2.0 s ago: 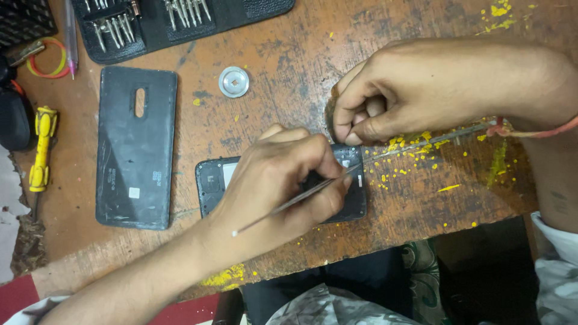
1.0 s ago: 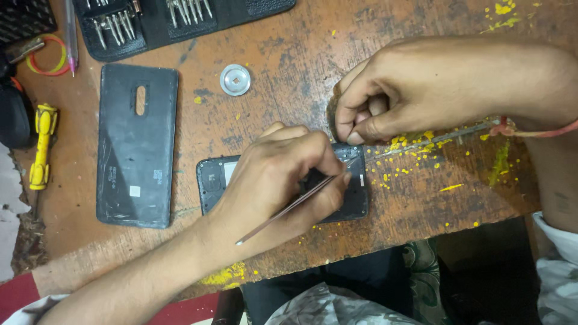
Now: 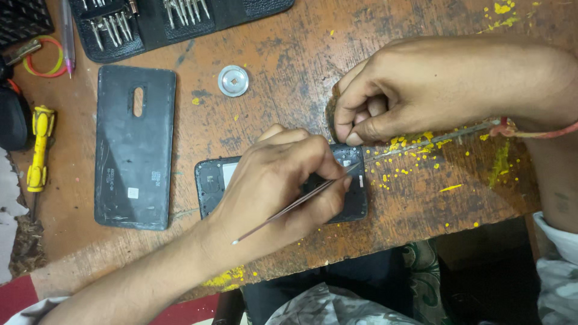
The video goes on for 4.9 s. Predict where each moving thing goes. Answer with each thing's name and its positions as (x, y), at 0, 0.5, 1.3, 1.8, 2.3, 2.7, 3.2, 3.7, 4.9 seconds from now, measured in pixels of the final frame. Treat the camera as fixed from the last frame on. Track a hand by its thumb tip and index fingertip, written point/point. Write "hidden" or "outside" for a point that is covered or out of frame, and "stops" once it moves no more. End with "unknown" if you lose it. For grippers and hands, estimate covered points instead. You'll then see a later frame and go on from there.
metal tweezers: (296, 203) (294, 205) (295, 206) (292, 204) (294, 204) (319, 218) (301, 210) (299, 208) (303, 211)
left hand: (342, 197)/(331, 184) (338, 186)/(329, 179) (341, 191)/(333, 186) (334, 188)/(325, 174) (319, 195)/(322, 168) (342, 193)/(321, 184) (334, 184)/(317, 178) (340, 188)/(319, 183) (341, 190)/(319, 178)
right hand: (351, 143)/(344, 139) (352, 144)/(343, 140) (347, 145)/(339, 141) (361, 146)/(343, 149) (369, 166)/(355, 133) (374, 166)/(351, 142) (372, 155)/(347, 132) (373, 153)/(348, 136) (371, 151)/(358, 144)

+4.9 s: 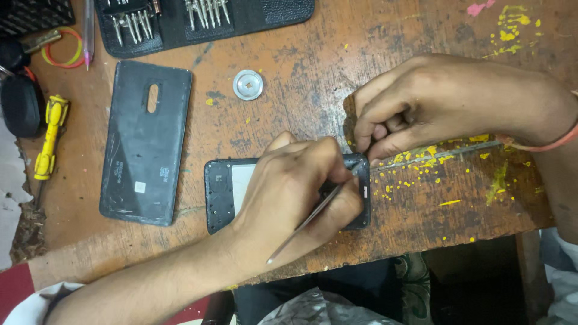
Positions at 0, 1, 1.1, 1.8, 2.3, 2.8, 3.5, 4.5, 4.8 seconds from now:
left hand: (352, 196)/(332, 184) (352, 194)/(332, 187) (352, 197)/(333, 185) (350, 196)/(334, 184) (356, 194)/(337, 184) (353, 202)/(336, 192) (355, 197)/(335, 185) (352, 195)/(334, 186) (352, 208)/(336, 197)

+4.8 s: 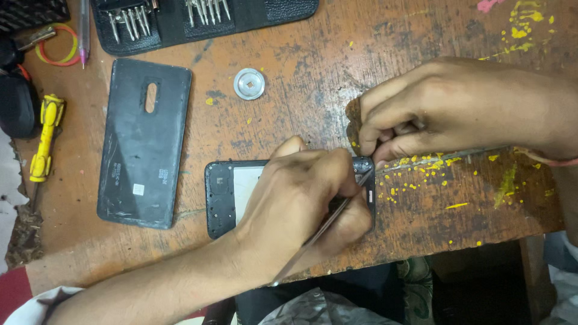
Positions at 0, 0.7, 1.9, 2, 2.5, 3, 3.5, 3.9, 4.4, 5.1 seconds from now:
metal tweezers: (324, 226) (324, 226) (322, 225) (322, 226) (275, 202) (279, 202) (280, 204) (288, 211) (291, 210) (303, 230)
left hand: (356, 212)/(341, 201) (355, 209)/(342, 198) (354, 203)/(341, 192) (355, 206)/(340, 196) (331, 170)/(311, 175) (333, 169)/(313, 175) (334, 172)/(314, 178) (339, 180)/(315, 183) (342, 180)/(317, 182) (345, 204)/(326, 198)
right hand: (389, 163)/(368, 154) (386, 162)/(370, 156) (390, 161)/(368, 153) (387, 163)/(367, 156) (382, 173)/(383, 151) (381, 159)/(393, 151) (392, 155)/(396, 148) (388, 172)/(370, 165) (374, 170)/(385, 148) (385, 154)/(382, 144)

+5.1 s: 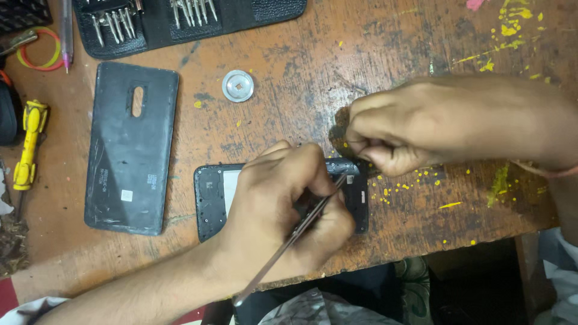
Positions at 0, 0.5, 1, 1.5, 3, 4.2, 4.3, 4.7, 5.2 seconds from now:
metal tweezers: (294, 236) (299, 238) (309, 228) (308, 228) (301, 210) (309, 222) (307, 217) (306, 218) (301, 210)
left hand: (336, 208)/(317, 203) (333, 212)/(317, 209) (347, 208)/(328, 200) (344, 205)/(327, 192) (337, 193)/(340, 175) (336, 196)/(340, 192) (342, 196)/(347, 191) (344, 191)/(340, 172) (346, 188)/(343, 177)
right hand: (377, 156)/(374, 145) (386, 135)/(381, 134) (364, 103)/(351, 86) (380, 186)/(352, 149) (380, 188)/(350, 149) (380, 182)/(350, 147) (379, 183)/(351, 147) (379, 181)/(355, 145) (386, 180)/(363, 146)

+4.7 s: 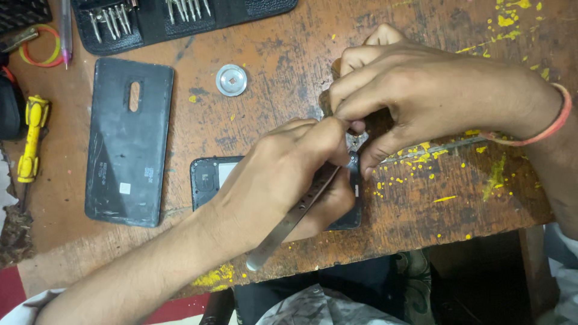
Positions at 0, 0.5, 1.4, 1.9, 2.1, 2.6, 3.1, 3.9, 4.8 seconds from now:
metal tweezers: (301, 209) (295, 201) (293, 201) (300, 206) (301, 210) (289, 203) (295, 200) (296, 203) (289, 199)
left hand: (338, 182)/(333, 162) (340, 179)/(336, 168) (346, 183)/(337, 172) (344, 183)/(333, 173) (335, 182)/(321, 173) (333, 178)/(321, 167) (335, 177)/(316, 168) stops
right hand: (374, 174)/(351, 139) (382, 173)/(359, 140) (380, 174)/(360, 144) (378, 172)/(354, 139) (381, 172)/(355, 138) (377, 177)/(356, 140) (375, 176)/(358, 141) (374, 176)/(364, 143) (360, 145)/(349, 132)

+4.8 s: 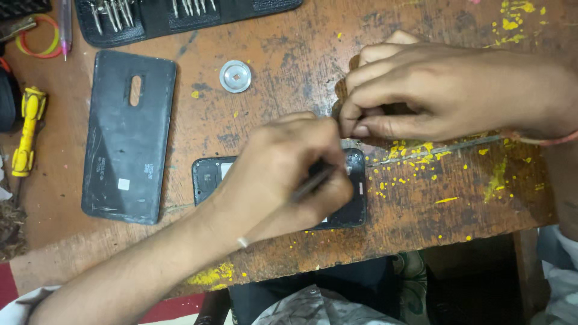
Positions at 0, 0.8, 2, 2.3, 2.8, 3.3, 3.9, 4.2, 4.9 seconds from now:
metal tweezers: (296, 197) (311, 218) (241, 223) (258, 195) (306, 230) (324, 263) (318, 243) (324, 254) (324, 248)
black smartphone without back cover: (279, 190) (279, 190) (274, 189) (302, 179) (333, 156) (322, 152) (316, 147) stops
left hand: (337, 175)/(325, 169) (339, 191)/(329, 179) (286, 224)/(242, 157) (282, 200)/(300, 158) (358, 210)/(385, 175) (348, 244)/(352, 229) (359, 227)/(350, 221) (360, 234)/(352, 230) (362, 229)/(361, 216)
right hand: (367, 144)/(355, 130) (377, 174)/(359, 135) (370, 175)/(351, 149) (372, 177)/(363, 159) (372, 171)/(314, 97) (371, 159)/(311, 95) (345, 139)/(291, 77) (341, 136)/(288, 78) (342, 141)/(286, 73)

